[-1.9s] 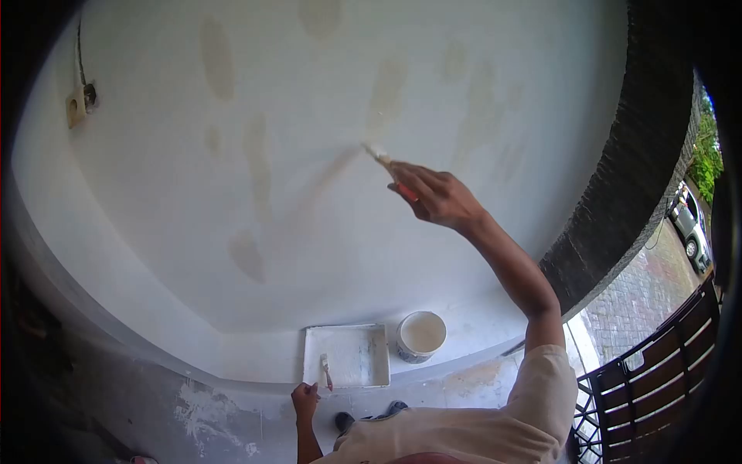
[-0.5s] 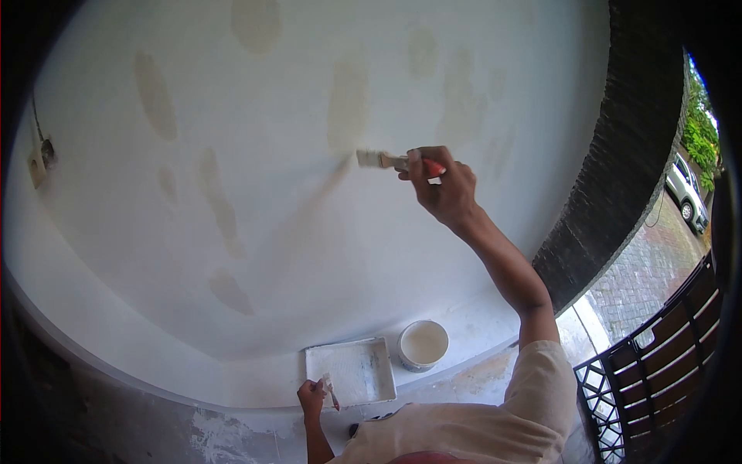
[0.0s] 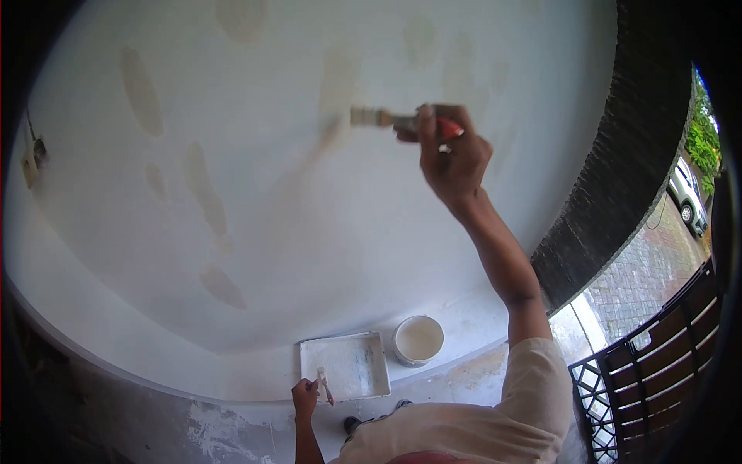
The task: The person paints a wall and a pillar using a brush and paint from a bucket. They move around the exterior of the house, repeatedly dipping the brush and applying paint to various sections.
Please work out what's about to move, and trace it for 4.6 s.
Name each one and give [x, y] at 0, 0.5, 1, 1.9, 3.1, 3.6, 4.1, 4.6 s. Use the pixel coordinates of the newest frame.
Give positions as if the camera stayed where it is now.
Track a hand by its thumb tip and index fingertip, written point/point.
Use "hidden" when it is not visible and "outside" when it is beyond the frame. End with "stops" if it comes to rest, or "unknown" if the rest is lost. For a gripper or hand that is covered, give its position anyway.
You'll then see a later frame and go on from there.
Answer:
paintbrush with red-tipped handle: [401, 121] [384, 39] [353, 54] [330, 133] [310, 170] [285, 237] [286, 156] [290, 202]
left hand: [316, 382]/[314, 389] [312, 389]/[309, 396] [295, 400]/[294, 407] [291, 403]/[288, 410] [287, 393]/[284, 400] [283, 391]/[281, 397] [299, 389]/[296, 396] [294, 379]/[292, 386]
right hand: [418, 110]/[427, 115] [408, 56]/[409, 35] [380, 79]/[364, 48] [351, 155]/[340, 137] [324, 210]/[312, 183] [298, 257]/[284, 234] [298, 192]/[285, 165] [301, 225]/[298, 208]

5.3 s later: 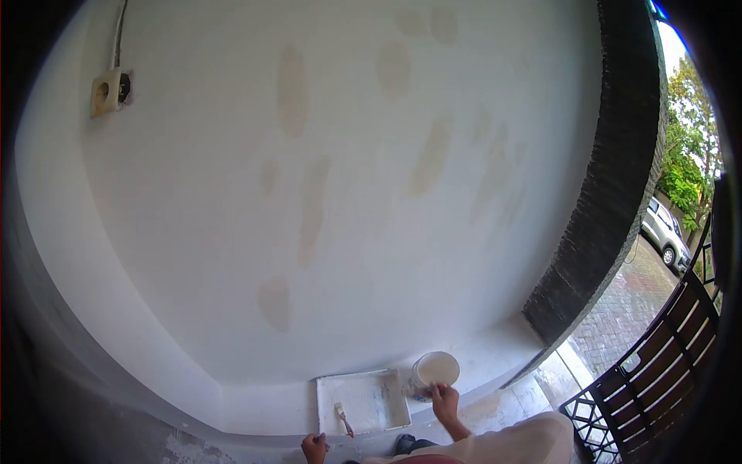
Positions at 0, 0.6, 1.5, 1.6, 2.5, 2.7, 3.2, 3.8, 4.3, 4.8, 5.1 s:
paintbrush with red-tipped handle: [430, 390] [457, 400] [498, 389] [494, 391] hidden hidden [474, 374] [488, 357] [487, 357] [489, 348] [498, 350]
white paint bucket: [435, 374] [435, 374] [435, 374] [435, 374] [435, 374] [435, 374] [433, 376] [424, 382] [435, 375] [439, 374] [452, 374]
left hand: [324, 435]/[315, 431] [382, 420]/[381, 428] [490, 413]/[485, 421] [484, 414]/[480, 421] [340, 386]/[342, 393] [363, 384]/[365, 391] [432, 379]/[427, 383] [421, 392]/[413, 393] [438, 387]/[431, 385] [435, 381]/[428, 381] [446, 383]/[440, 382]
right hand: [434, 385]/[434, 389] [463, 406]/[457, 409] [503, 390]/[500, 393] [499, 392]/[498, 396] [421, 377]/[425, 382] [424, 375]/[428, 380] [475, 373]/[477, 379] [494, 362]/[493, 369] [492, 360]/[490, 367] [494, 350]/[492, 356] [502, 349]/[501, 353]

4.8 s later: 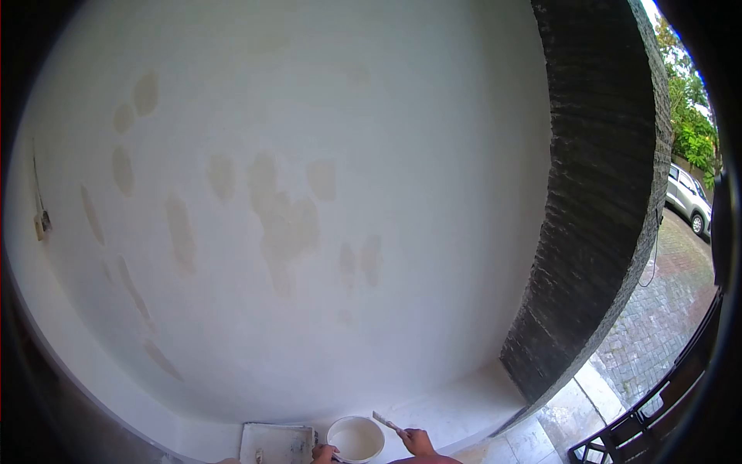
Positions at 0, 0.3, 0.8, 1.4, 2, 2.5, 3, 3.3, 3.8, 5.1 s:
paintbrush with red-tipped handle: [394, 427] [386, 438] outside outside outside outside outside outside outside outside
white paint bucket: [355, 440] [358, 445] [377, 463] outside outside outside outside outside outside outside
left hand: [337, 448]/[332, 446] [336, 455]/[332, 453] outside outside outside outside outside outside outside outside
right hand: [398, 431]/[402, 436] [388, 439]/[394, 441] outside outside outside outside outside outside outside outside

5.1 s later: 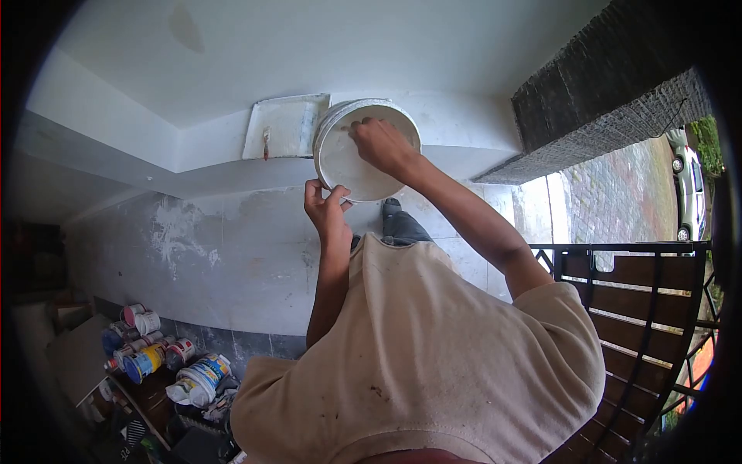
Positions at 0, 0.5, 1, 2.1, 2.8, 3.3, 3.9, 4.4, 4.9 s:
paintbrush with red-tipped handle: [354, 131] [352, 133] [352, 134] [216, 115] [155, 134] [115, 147] [103, 155] [80, 202] [47, 195]
white paint bucket: [365, 151] [366, 148] [337, 148] [188, 132] [141, 159] [120, 175] [111, 192] [84, 215] [67, 209]
left hand: [344, 189]/[329, 185] [342, 186]/[327, 182] [322, 186]/[308, 185] [181, 161]/[175, 165] [135, 183]/[133, 185] [115, 197]/[116, 196] [106, 213]/[106, 212] [80, 237]/[81, 226] [66, 232]/[68, 218]
right hand: [361, 141]/[361, 141] [361, 142]/[360, 142] [357, 130]/[365, 139] [229, 105]/[234, 114] [160, 125]/[166, 136] [117, 135]/[121, 143] [105, 135]/[105, 144] [81, 195]/[81, 200] [46, 196]/[48, 198]

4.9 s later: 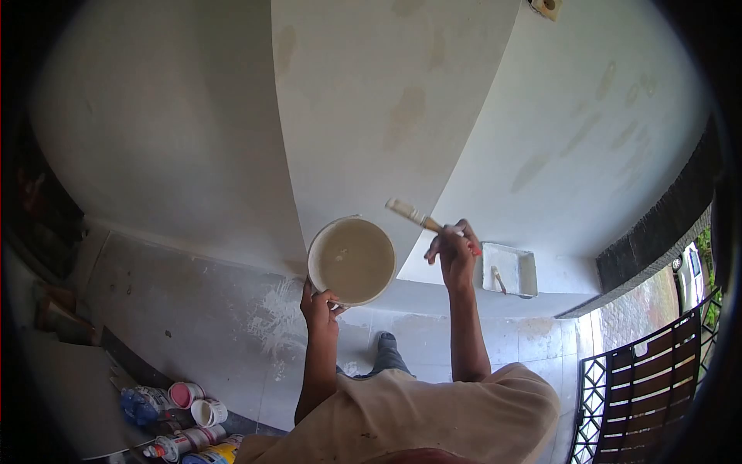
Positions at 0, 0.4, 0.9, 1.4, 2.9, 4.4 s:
paintbrush with red-tipped handle: [431, 225] [437, 164] [411, 165] [425, 140] [415, 129] [386, 143]
white paint bucket: [351, 261] [339, 266] [297, 307] [281, 311] [296, 316] [309, 323]
left hand: [334, 299]/[317, 272] [324, 303]/[304, 278] [286, 338]/[266, 317] [273, 344]/[257, 322] [286, 347]/[267, 325] [293, 352]/[281, 328]
right hand: [451, 229]/[452, 236] [443, 167]/[446, 173] [410, 168]/[417, 177] [426, 144]/[429, 152] [410, 140]/[421, 145] [388, 157]/[394, 149]

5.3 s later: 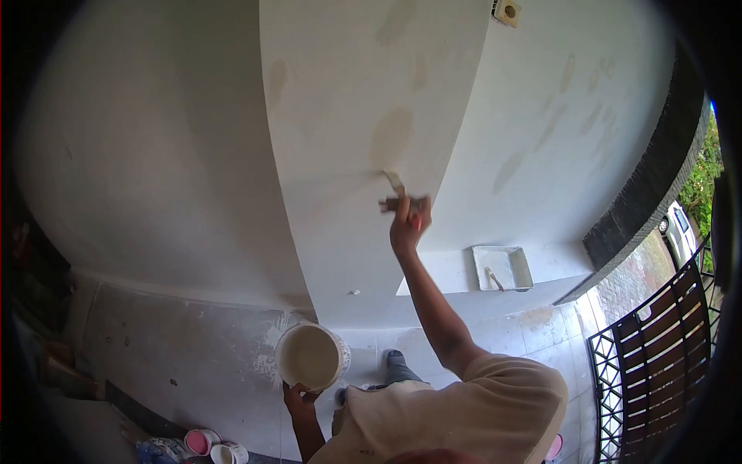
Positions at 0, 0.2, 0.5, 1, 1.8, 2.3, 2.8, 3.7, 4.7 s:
paintbrush with red-tipped handle: [401, 195] [435, 105] [399, 217] [431, 147] [349, 295] [280, 301] [281, 298] [300, 299] [461, 122]
white paint bucket: [312, 356] [308, 359] [308, 359] [308, 359] [287, 309] [290, 311] [290, 308] [293, 314] [298, 337]
left hand: [306, 390]/[291, 369] [302, 393]/[287, 373] [304, 394]/[291, 374] [303, 392]/[291, 372] [291, 350]/[261, 332] [298, 352]/[265, 334] [296, 349]/[263, 332] [299, 353]/[268, 336] [295, 371]/[272, 355]
right hand: [405, 194]/[407, 197] [443, 104]/[441, 108] [404, 217]/[403, 217] [435, 152]/[434, 157] [361, 293]/[354, 287] [284, 310]/[278, 294] [284, 307]/[281, 292] [296, 297]/[297, 297] [461, 129]/[465, 132]

